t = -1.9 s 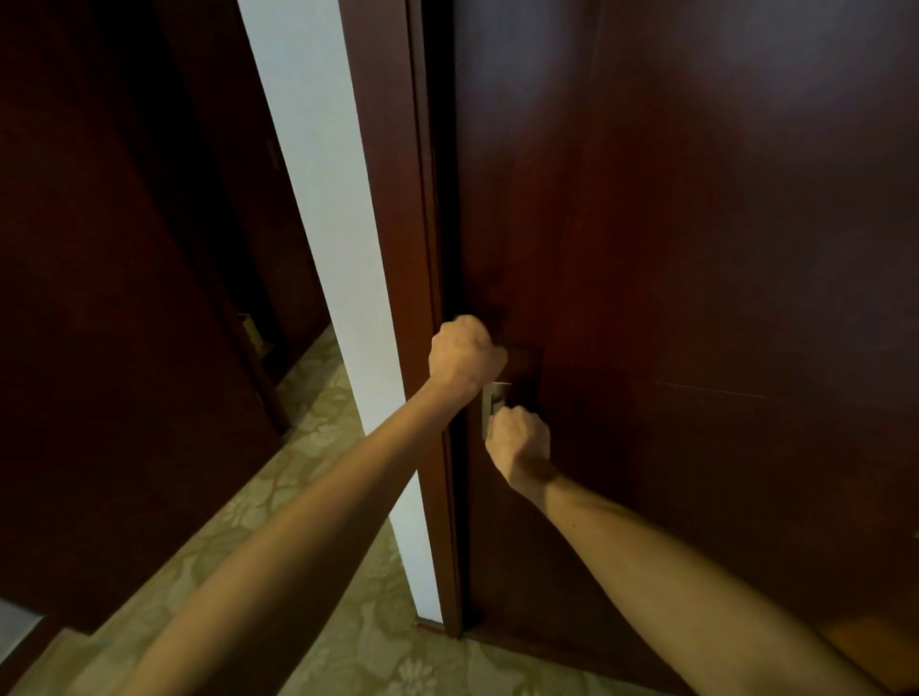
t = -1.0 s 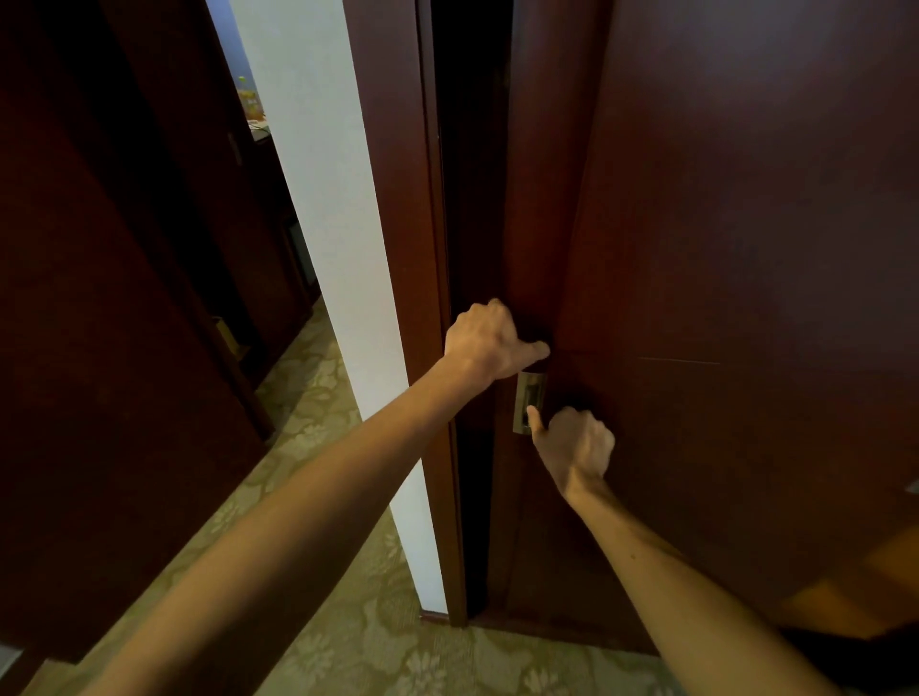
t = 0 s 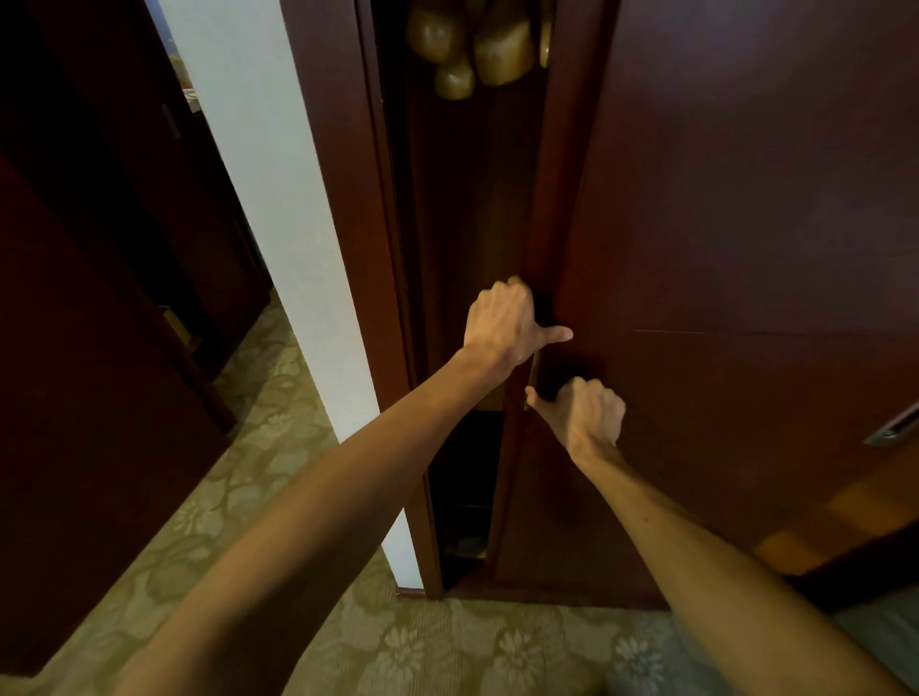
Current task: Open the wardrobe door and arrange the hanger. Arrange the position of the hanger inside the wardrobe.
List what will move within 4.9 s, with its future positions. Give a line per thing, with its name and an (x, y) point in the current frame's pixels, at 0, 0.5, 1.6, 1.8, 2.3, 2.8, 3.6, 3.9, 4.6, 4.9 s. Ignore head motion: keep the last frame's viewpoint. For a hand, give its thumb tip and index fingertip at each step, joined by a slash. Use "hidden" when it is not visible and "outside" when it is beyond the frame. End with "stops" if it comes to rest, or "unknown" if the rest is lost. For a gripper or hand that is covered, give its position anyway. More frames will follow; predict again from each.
dark red wooden sliding door panel: (725, 323) (815, 333) outside outside outside outside outside stops
dark red sliding door with brass handle: (546, 280) (606, 268) (780, 271) (804, 281) (854, 283) (892, 279) hidden hidden hidden hidden
left hand: (568, 326)/(514, 295) (631, 327)/(580, 303) (813, 334)/(761, 312) (835, 337)/(779, 313) (889, 342)/(836, 318) (917, 341)/(867, 316) outside/(891, 242) outside outside outside
right hand: (529, 389)/(566, 410) (584, 388)/(621, 413) (731, 390)/(766, 411) (754, 392)/(785, 411) (800, 394)/(851, 418) (821, 397)/(876, 418) (873, 350)/(878, 358) (881, 230)/(879, 232) outside outside

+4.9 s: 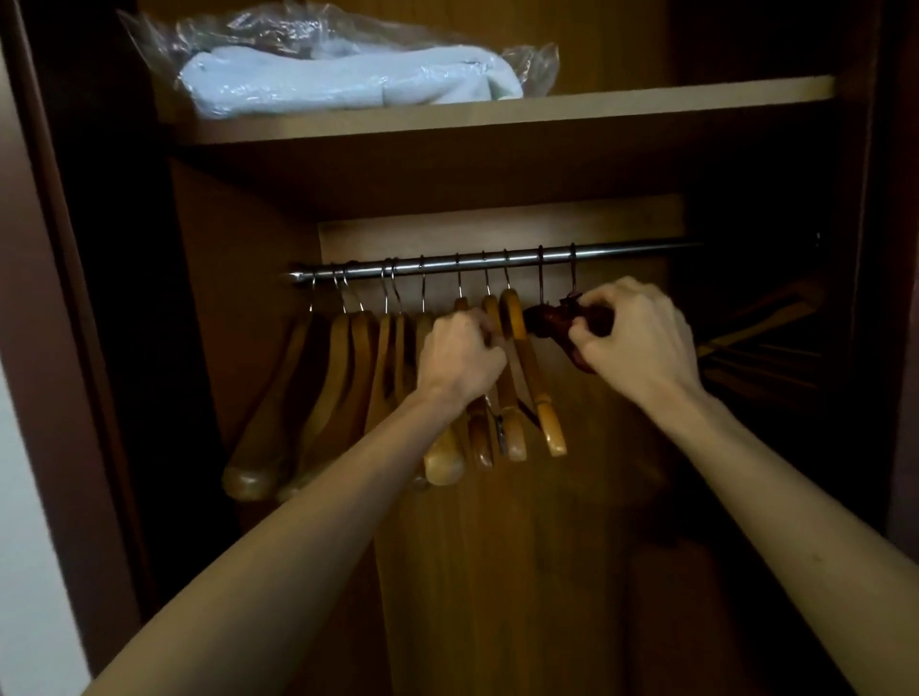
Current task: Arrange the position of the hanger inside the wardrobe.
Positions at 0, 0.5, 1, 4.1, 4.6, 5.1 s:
pale wide-shouldered wooden hanger: (435, 409) (435, 409) (437, 389) (447, 658) (514, 626) (555, 616)
reddish-brown wooden hanger: (475, 395) (475, 395) (475, 388) (492, 572) (512, 600) (526, 577)
left hand: (494, 334)/(493, 319) (497, 312)/(497, 315) (436, 330)/(422, 334) (523, 568)/(492, 551) unknown
right hand: (576, 322)/(585, 299) (530, 327)/(536, 306) (458, 355)/(464, 348) (502, 627)/(496, 607) (541, 624)/(536, 544) (538, 610)/(550, 616)

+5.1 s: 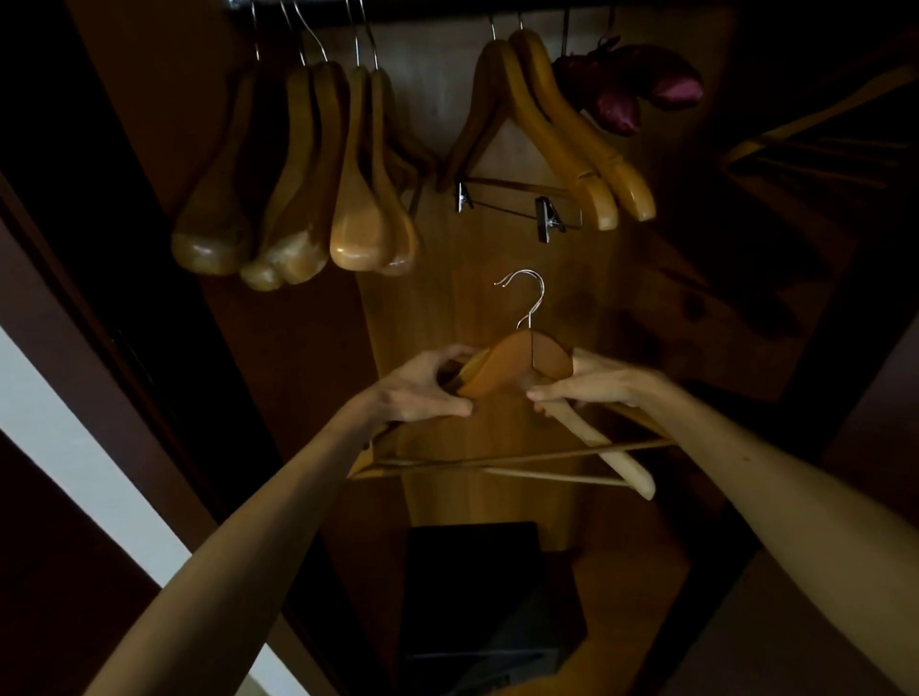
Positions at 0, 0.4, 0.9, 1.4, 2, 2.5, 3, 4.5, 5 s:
pale wide-shouldered wooden hanger: (538, 402) (566, 415) (540, 399) (552, 347) (535, 216) (496, 179) (478, 158) (440, 153) (440, 153)
reddish-brown wooden hanger: (514, 370) (513, 364) (511, 407) (516, 363) (435, 210) (429, 154) (431, 138) (409, 129) (409, 129)
wooden hanger with metal clips: (524, 126) (524, 126) (524, 126) (524, 126) (524, 126) (524, 126) (524, 126) (498, 150) (490, 134)
wooden hanger with metal clips: (572, 118) (572, 118) (572, 118) (572, 118) (572, 118) (572, 118) (572, 118) (536, 110) (519, 124)
left hand: (476, 414)/(484, 358) (523, 365)/(505, 375) (518, 361)/(505, 381) (511, 283)/(508, 309) (441, 91)/(445, 138) (421, 33)/(418, 82) (421, 13)/(411, 61) (529, 64)/(516, 86) (572, 72)/(512, 98)
right hand: (522, 395)/(533, 403) (530, 376)/(542, 376) (480, 389)/(529, 354) (493, 314)/(492, 304) (484, 136)/(496, 171) (458, 86)/(464, 113) (439, 57)/(450, 88) (504, 170)/(539, 127) (489, 188)/(552, 118)

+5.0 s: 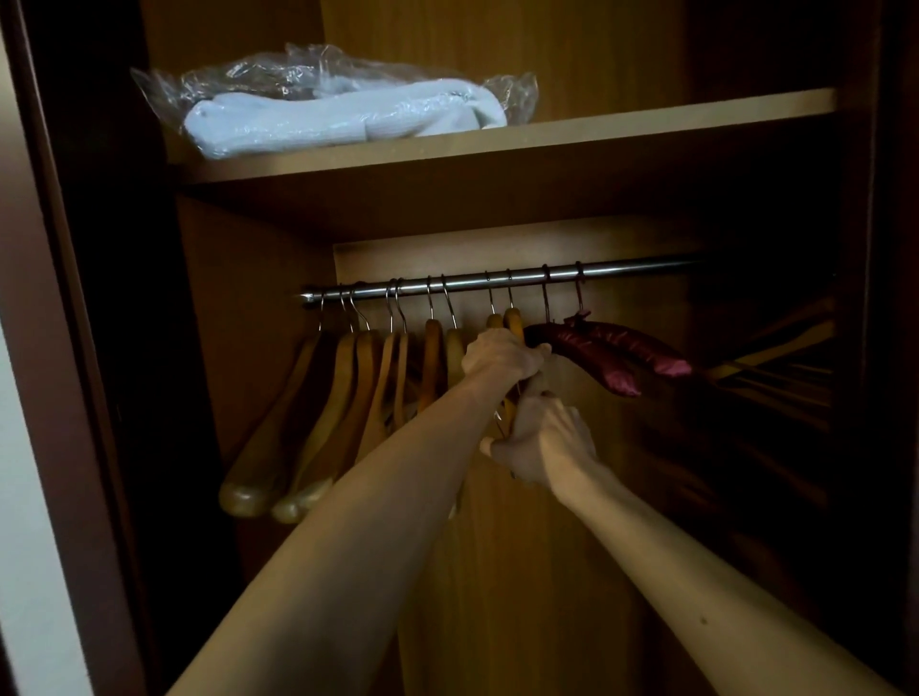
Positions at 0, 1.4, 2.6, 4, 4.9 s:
wooden hanger with metal clips: (497, 366) (498, 569) (536, 638) (536, 405) (506, 352)
wooden hanger with metal clips: (517, 366) (526, 571) (566, 658) (603, 435) (535, 366)
left hand: (550, 342)/(507, 355) (535, 541)/(515, 549) (517, 606)/(518, 632) (537, 358)/(538, 373) (502, 312)/(500, 325)
right hand: (485, 436)/(536, 379) (560, 600)/(564, 564) (526, 651)/(535, 656) (561, 380)/(551, 401) (503, 329)/(509, 350)

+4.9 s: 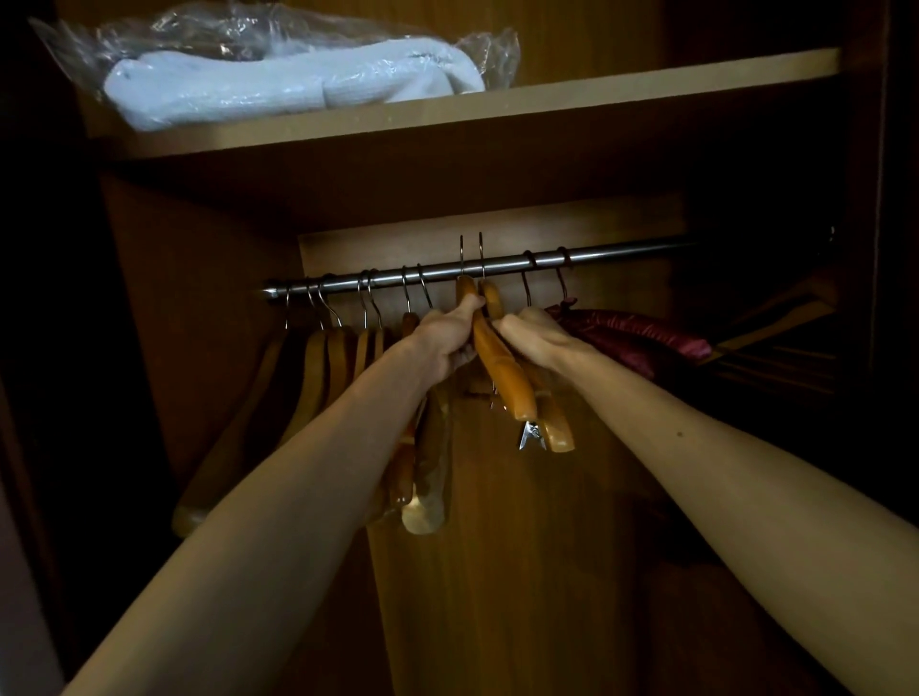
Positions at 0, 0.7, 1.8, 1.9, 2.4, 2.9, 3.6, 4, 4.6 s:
wooden hanger with metal clips: (488, 344) (480, 376) (464, 380) stops
wooden hanger with metal clips: (520, 359) (512, 385) (491, 383) stops
burgundy satin padded hanger: (589, 339) (589, 339) (589, 339) (570, 333) (554, 316) (561, 334) (584, 568) (529, 615) (521, 671)
burgundy satin padded hanger: (632, 327) (632, 327) (611, 326) (604, 321) (603, 312) (598, 329) (616, 596) (544, 642) outside
left hand: (484, 302)/(483, 316) (474, 319)/(472, 337) (525, 312)/(508, 331) (557, 309)/(542, 338) (592, 300)/(587, 318) (582, 327)/(585, 344) (622, 568)/(606, 586) (541, 653)/(524, 642) (496, 685)/(495, 662)
right hand: (486, 320)/(493, 342) (485, 352)/(488, 368) (589, 299)/(616, 287) (578, 335)/(616, 316) (588, 338)/(609, 333) (581, 351)/(606, 352) (597, 646)/(621, 564) (612, 684)/(618, 583) outside/(599, 648)

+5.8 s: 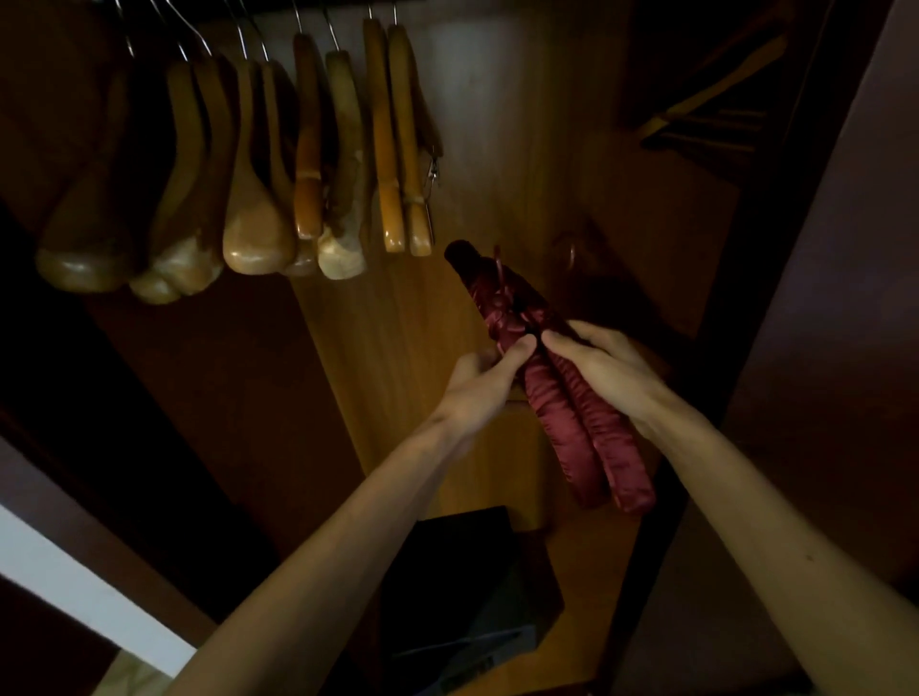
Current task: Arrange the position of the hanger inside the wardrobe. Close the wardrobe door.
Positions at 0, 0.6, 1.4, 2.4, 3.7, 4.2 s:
dark red wooden sliding door panel: (818, 387) (818, 387) (818, 387) (818, 387) (818, 387) outside
burgundy satin padded hanger: (528, 373) (520, 130) (475, 63) (457, 59) hidden hidden
burgundy satin padded hanger: (574, 385) (575, 149) (522, 75) (502, 65) hidden hidden
left hand: (534, 336)/(539, 351) (506, 49)/(499, 83) outside/(465, 22) (488, 69)/(456, 54) (759, 432)/(729, 466) outside
right hand: (541, 332)/(531, 329) (538, 73)/(535, 98) outside/(494, 25) (509, 68)/(523, 81) outside outside

